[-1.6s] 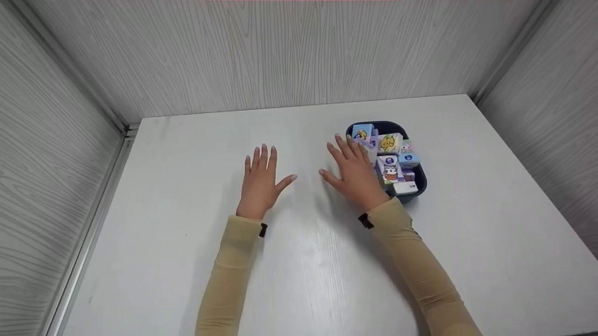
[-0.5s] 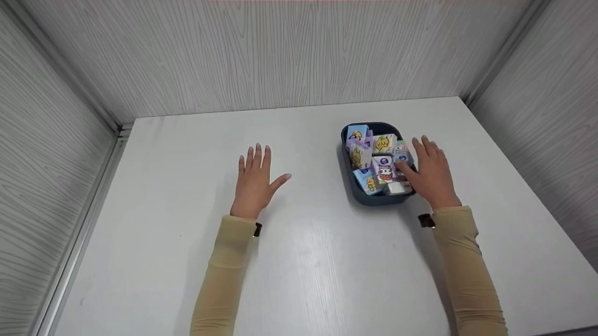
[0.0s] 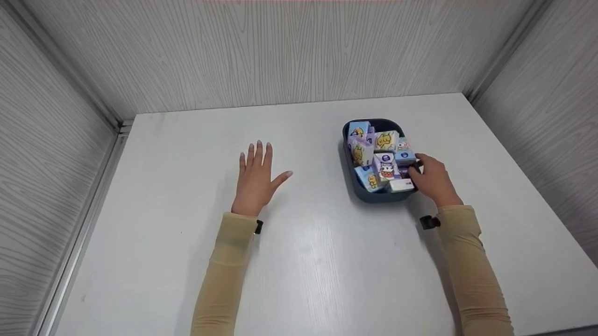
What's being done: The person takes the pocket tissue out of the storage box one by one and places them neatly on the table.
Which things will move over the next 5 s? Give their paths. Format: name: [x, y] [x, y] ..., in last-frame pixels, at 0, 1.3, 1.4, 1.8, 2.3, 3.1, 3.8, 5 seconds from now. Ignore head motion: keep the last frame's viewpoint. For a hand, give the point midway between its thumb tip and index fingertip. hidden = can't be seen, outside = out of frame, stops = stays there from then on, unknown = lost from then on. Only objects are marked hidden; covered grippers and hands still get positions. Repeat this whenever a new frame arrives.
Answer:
purple tissue pack with yellow cartoon: [362, 151] [362, 151] [362, 151] [362, 151] [362, 151] [370, 155] [364, 156] [249, 155]

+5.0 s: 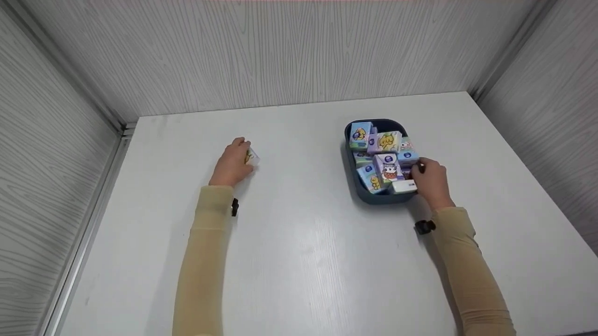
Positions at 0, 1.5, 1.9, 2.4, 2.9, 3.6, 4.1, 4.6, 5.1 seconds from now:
purple tissue pack with yellow cartoon: [250, 157] [234, 160] stops
purple tissue pack with white cat: [389, 168] [389, 168] [389, 168] [389, 168] [393, 168] [384, 165] [334, 151] [285, 166] [264, 162]
left hand: [247, 150] [272, 147] [329, 152] [376, 162] [387, 166] [378, 163] [327, 146] [278, 161] [259, 156]

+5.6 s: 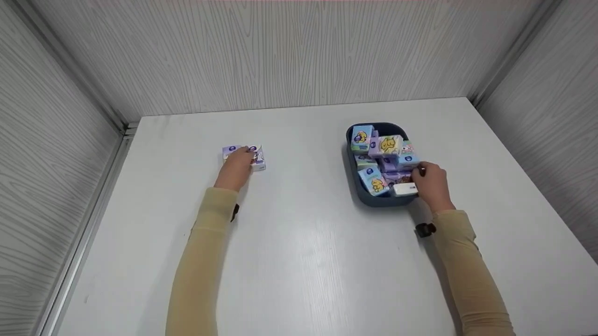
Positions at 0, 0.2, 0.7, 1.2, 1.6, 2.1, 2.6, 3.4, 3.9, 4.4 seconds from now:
blue tissue pack with yellow cartoon: [374, 181] [374, 181] [374, 181] [374, 181] [379, 183] [380, 177] [351, 165] [282, 161] [273, 154] [273, 154]
left hand: [248, 156] [249, 156] [279, 153] [366, 168] [376, 181] [380, 173] [351, 159] [286, 163] [276, 156] [291, 156]

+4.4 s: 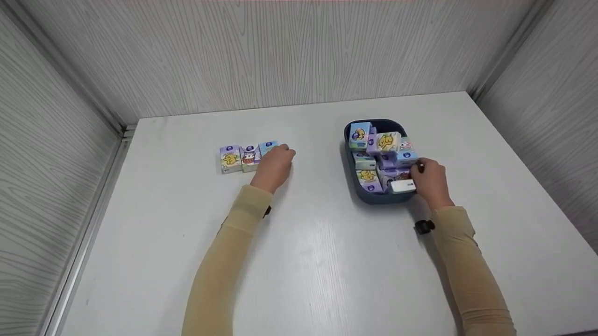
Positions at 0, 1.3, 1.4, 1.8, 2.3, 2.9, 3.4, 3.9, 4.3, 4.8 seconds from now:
blue tissue pack with white sides: [403, 186] [406, 185] [405, 183] [370, 161] [322, 176] [315, 170] [299, 151] [289, 148] stops
left hand: [289, 155] [397, 181] [396, 178] [362, 160] [320, 172] [318, 181] [304, 160] [294, 157] [293, 157] [302, 152]

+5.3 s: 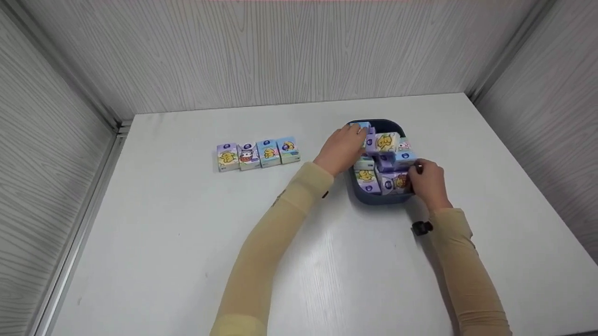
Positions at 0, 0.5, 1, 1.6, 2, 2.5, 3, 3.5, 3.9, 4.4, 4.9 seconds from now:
purple tissue pack with yellow cartoon: [382, 143] [388, 140] [382, 142] [330, 144] [313, 166] [314, 167] [310, 153] stops
blue and green cartoon tissue pack: [362, 128] [362, 128] [362, 128] [362, 128] [362, 128] [362, 128] [362, 128] [362, 128] [362, 128] [361, 131] [370, 140]
left hand: [361, 135] [394, 143] [392, 149] [339, 151] [323, 174] [319, 177] [316, 164] [311, 157] [332, 148] [360, 134] [370, 144]

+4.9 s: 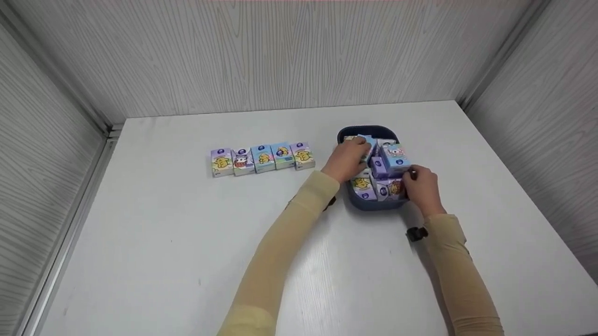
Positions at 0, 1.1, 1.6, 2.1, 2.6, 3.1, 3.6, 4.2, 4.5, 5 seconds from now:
blue and green cartoon tissue pack: [365, 147] [266, 176] [226, 190] [224, 184] stops
light blue and green tissue pack: [358, 167] [358, 167] [358, 167] [358, 167] [358, 167] [358, 167] [361, 170] [371, 178] [329, 180] [255, 189]
left hand: [364, 150] [266, 178] [230, 193] [226, 184] [252, 178] [339, 170] [355, 168] [366, 178] [325, 181] [256, 192]

